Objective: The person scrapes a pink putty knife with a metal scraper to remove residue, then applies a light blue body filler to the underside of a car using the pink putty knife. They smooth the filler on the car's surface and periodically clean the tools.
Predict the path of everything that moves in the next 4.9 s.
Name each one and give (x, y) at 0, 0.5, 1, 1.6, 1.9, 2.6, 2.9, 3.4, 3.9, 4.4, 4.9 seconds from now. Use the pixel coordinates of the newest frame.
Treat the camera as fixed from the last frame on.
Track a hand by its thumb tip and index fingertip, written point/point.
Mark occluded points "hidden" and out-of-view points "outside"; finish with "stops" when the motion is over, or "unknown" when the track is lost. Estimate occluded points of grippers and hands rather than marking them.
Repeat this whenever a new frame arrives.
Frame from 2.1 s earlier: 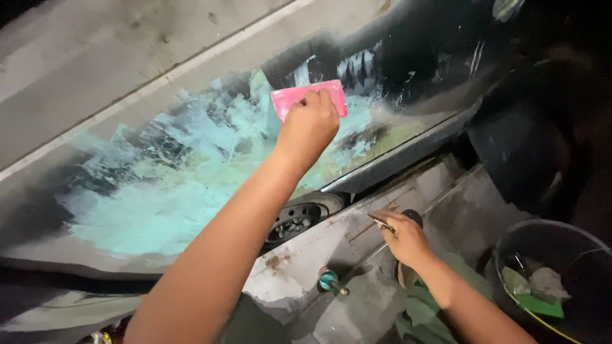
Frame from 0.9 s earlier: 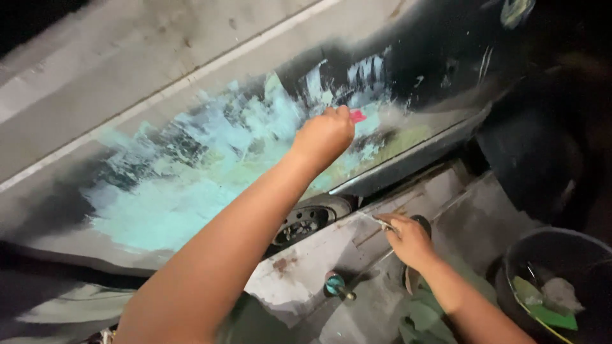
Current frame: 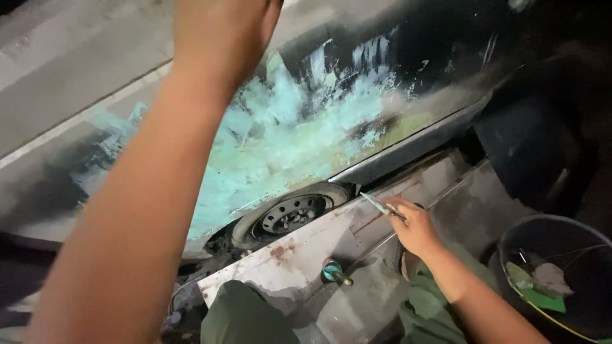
pink plastic putty spreader: (300, 179) (273, 214) (264, 231) (266, 243) (259, 243) (244, 241) (268, 240) (277, 241) (275, 252) (260, 256) (253, 248)
metal scraper: (380, 206) (356, 105) (326, 184) (290, 235) (299, 234) (319, 215) (308, 225) (321, 217) (280, 243) (275, 247) (290, 237)
left hand: (268, 27)/(264, 30) (262, 218)/(273, 230) (252, 235)/(263, 235) (258, 250)/(266, 239) (247, 253)/(257, 243) (241, 255)/(242, 268) (265, 257)/(264, 242) (273, 259)/(271, 263) (266, 255)/(276, 243) (249, 258)/(261, 244) (238, 258)/(249, 242)
right hand: (391, 216)/(386, 211) (358, 116)/(362, 99) (334, 190)/(340, 191) (297, 239)/(292, 234) (306, 239)/(297, 233) (325, 219)/(328, 213) (315, 229)/(320, 223) (329, 220)/(341, 226) (295, 253)/(287, 244) (288, 267)/(283, 250) (303, 246)/(295, 237)

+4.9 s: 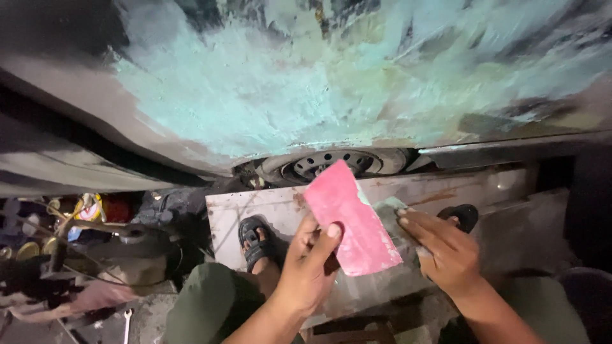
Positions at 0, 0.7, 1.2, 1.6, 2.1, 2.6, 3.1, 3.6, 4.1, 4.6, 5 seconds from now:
pink plastic putty spreader: (352, 220) (373, 222) (391, 226) (380, 233) (378, 238) (361, 227) (338, 206) (376, 216) (392, 221) (366, 226) (374, 232)
metal scraper: (397, 220) (415, 208) (423, 209) (431, 210) (432, 235) (409, 232) (428, 205) (416, 209) (419, 209) (449, 205) (409, 232)
left hand: (334, 228)/(340, 205) (366, 242)/(366, 221) (370, 251)/(380, 223) (350, 253)/(374, 226) (362, 236)/(368, 238) (347, 232)/(355, 220) (332, 226)/(336, 204) (367, 243)/(363, 240) (371, 246)/(381, 219) (360, 231)/(363, 236) (358, 233)/(364, 224)
right hand: (417, 241)/(403, 223) (429, 218)/(435, 218) (432, 217)/(452, 229) (444, 219)/(445, 208) (442, 244)/(442, 232) (431, 243)/(415, 231) (441, 213)/(443, 204) (428, 217)/(429, 206) (428, 219)/(437, 215) (461, 221)/(465, 213) (428, 249)/(423, 236)

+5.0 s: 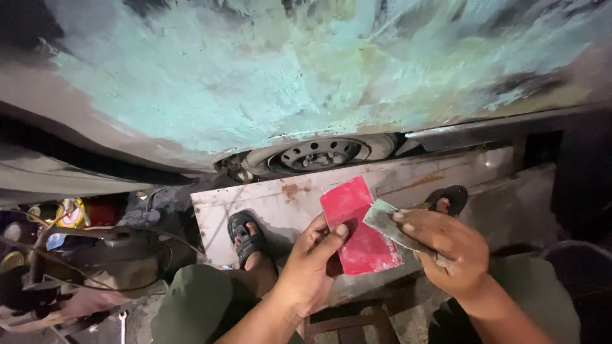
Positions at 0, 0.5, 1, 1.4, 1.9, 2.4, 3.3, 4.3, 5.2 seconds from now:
pink plastic putty spreader: (359, 226) (351, 225) (347, 219) (326, 205) (358, 208) (375, 213) (359, 218) (370, 200) (522, 146)
metal scraper: (394, 225) (384, 226) (385, 212) (409, 188) (400, 197) (402, 199) (492, 160) (576, 98) (580, 174)
left hand: (342, 228)/(349, 218) (336, 226)/(344, 212) (329, 223)/(335, 206) (314, 218)/(319, 199) (354, 235)/(344, 235) (358, 238)/(369, 209) (357, 230)/(351, 228) (361, 202)/(363, 192) (491, 168)/(503, 147)
right hand: (414, 241)/(408, 229) (409, 248)/(395, 232) (405, 245)/(393, 218) (419, 203)/(439, 224) (412, 205)/(418, 207) (411, 206)/(417, 206) (503, 174)/(513, 159) (571, 106)/(561, 106) (570, 187)/(568, 190)

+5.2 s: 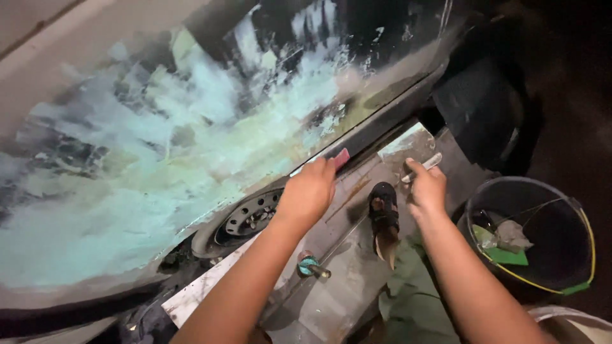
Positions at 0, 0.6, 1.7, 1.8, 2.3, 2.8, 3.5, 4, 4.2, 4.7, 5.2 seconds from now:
pink plastic putty spreader: (339, 159) (349, 116) (347, 108) (339, 104) (323, 117) (297, 158) (293, 174) (289, 189) (280, 232) (269, 266) (232, 297)
metal scraper: (409, 150) (420, 149) (426, 151) (429, 151) (425, 151) (418, 151) (427, 148) (400, 152) (374, 163) (297, 242) (239, 297)
left hand: (329, 183)/(329, 165) (357, 116)/(350, 124) (365, 121)/(365, 121) (358, 117)/(357, 118) (332, 140)/(331, 139) (326, 169)/(319, 166) (422, 62)/(404, 61) (279, 196)/(291, 208) (268, 243)/(274, 246) (259, 282)/(265, 267) (220, 306)/(223, 296)
right hand: (408, 162)/(410, 164) (416, 158)/(422, 159) (428, 160)/(435, 159) (430, 162)/(437, 160) (426, 163)/(433, 160) (422, 164)/(428, 162) (429, 159)/(435, 161) (402, 161)/(406, 160) (381, 171)/(389, 182) (305, 251)/(304, 243) (255, 306)/(242, 294)

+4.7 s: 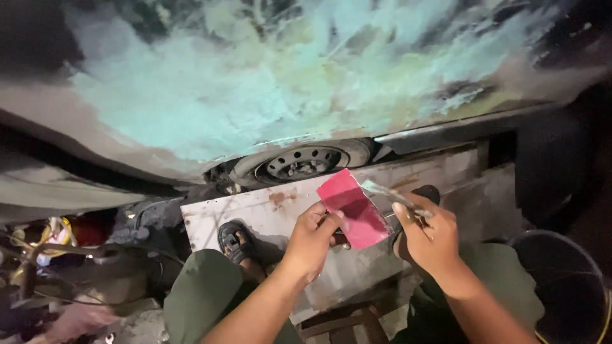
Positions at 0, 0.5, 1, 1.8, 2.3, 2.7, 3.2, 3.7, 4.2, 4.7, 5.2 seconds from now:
pink plastic putty spreader: (352, 208) (317, 218) (309, 233) (291, 213) (311, 212) (322, 223) (325, 228) (287, 205) (326, 218) (329, 233) (322, 234)
metal scraper: (394, 198) (338, 219) (335, 238) (361, 202) (353, 198) (364, 195) (364, 224) (370, 210) (366, 206) (395, 201) (353, 244)
left hand: (339, 217)/(344, 208) (303, 221)/(306, 215) (295, 234)/(302, 227) (283, 233)/(289, 231) (302, 227)/(301, 221) (317, 242)/(320, 219) (310, 229)/(319, 230) (272, 218)/(281, 204) (318, 241)/(320, 214) (315, 236)/(325, 231) (312, 232)/(324, 221)
right hand: (400, 209)/(400, 201) (354, 232)/(343, 217) (350, 255)/(339, 236) (369, 217)/(370, 200) (361, 211)/(365, 206) (373, 207)/(386, 214) (382, 235)/(369, 221) (380, 221)/(390, 242) (373, 219)/(382, 219) (401, 215)/(398, 204) (369, 265)/(360, 239)

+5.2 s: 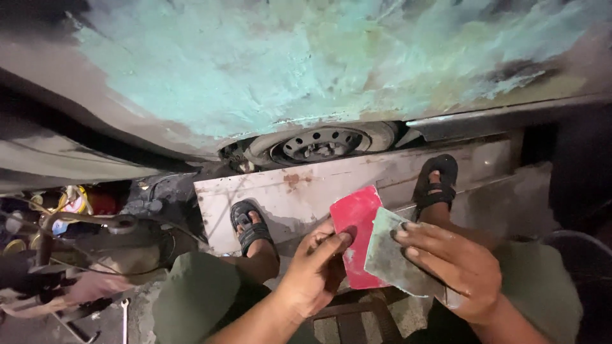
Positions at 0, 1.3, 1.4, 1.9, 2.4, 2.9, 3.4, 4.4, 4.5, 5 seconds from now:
pink plastic putty spreader: (360, 236) (368, 222) (378, 218) (355, 214) (363, 227) (332, 202) (371, 215) (368, 231) (365, 230) (299, 186)
metal scraper: (400, 254) (407, 204) (412, 204) (439, 197) (398, 225) (424, 198) (417, 201) (406, 233) (402, 234) (415, 204)
left hand: (348, 233)/(362, 220) (362, 241)/(367, 208) (361, 244)/(368, 215) (340, 218)/(347, 203) (344, 229)/(353, 215) (313, 214)/(324, 195) (360, 242)/(359, 217) (355, 226)/(365, 217) (346, 225)/(358, 219) (280, 198)/(284, 186)
right hand: (420, 282)/(409, 249) (419, 217)/(421, 217) (422, 217)/(430, 224) (453, 216)/(459, 214) (421, 242)/(407, 222) (437, 214)/(436, 213) (429, 211)/(428, 203) (437, 253)/(414, 232) (419, 261)/(409, 233) (429, 219)/(422, 204)

